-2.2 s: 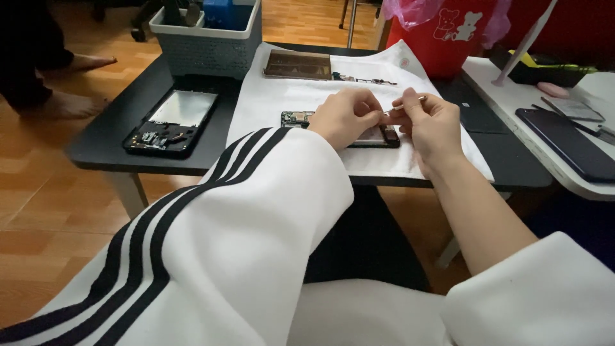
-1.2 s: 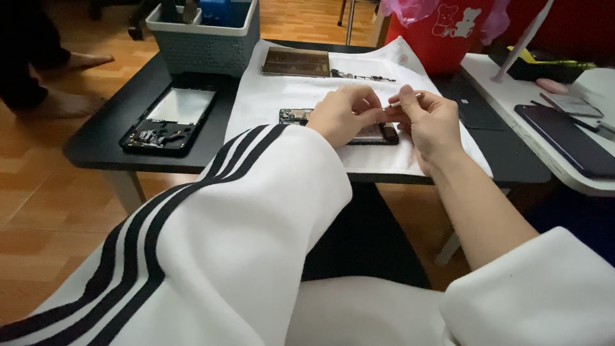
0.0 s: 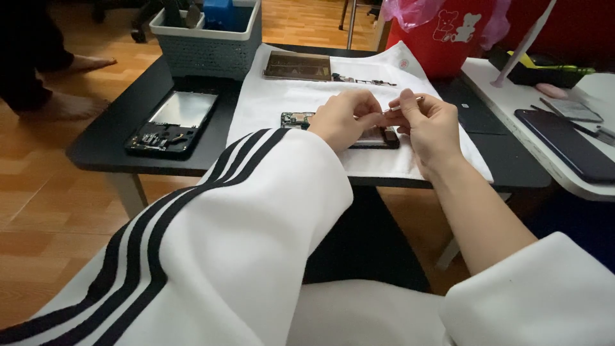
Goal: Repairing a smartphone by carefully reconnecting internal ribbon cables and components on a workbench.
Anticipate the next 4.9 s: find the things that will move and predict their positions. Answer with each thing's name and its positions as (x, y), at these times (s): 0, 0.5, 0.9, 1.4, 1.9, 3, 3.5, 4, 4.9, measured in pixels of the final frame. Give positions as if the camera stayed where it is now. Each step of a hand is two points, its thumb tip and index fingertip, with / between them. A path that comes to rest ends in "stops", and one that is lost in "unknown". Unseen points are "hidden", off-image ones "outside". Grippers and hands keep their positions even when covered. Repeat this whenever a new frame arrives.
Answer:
small thin metal screwdriver: (404, 106) (404, 105) (404, 106) (411, 107) (410, 107) (409, 98) (408, 96) (406, 88) (410, 91)
left hand: (378, 117)/(380, 116) (377, 116)/(382, 115) (377, 117)/(379, 114) (379, 163)/(388, 158) (386, 160)/(389, 162) (381, 97)/(386, 106) (383, 97)/(388, 103) (382, 83)/(382, 83) (393, 93)/(379, 88)
right hand: (402, 86)/(391, 104) (403, 86)/(390, 105) (403, 86)/(390, 105) (413, 89)/(398, 106) (411, 91)/(398, 109) (413, 82)/(397, 89) (413, 78)/(395, 85) (418, 70)/(397, 79) (423, 72)/(402, 87)

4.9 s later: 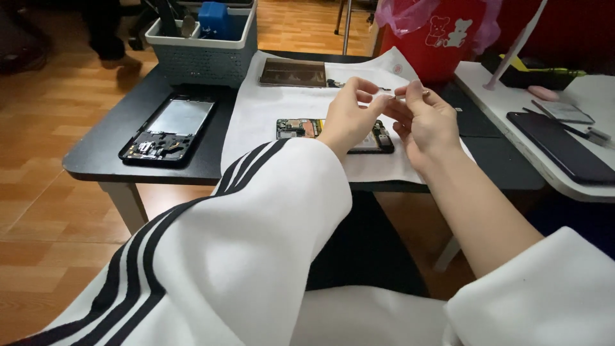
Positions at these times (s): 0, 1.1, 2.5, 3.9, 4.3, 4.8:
small thin metal screwdriver: (406, 95) (383, 110) hidden hidden hidden hidden
left hand: (389, 97)/(374, 92) (376, 143)/(370, 115) (380, 141)/(375, 115) (380, 142)/(369, 119) (378, 145)/(370, 119) (383, 143)/(367, 117)
right hand: (417, 76)/(398, 91) (368, 109)/(370, 119) (396, 95)/(389, 112) (376, 130)/(382, 128) (376, 131)/(385, 135) (384, 131)/(381, 127)

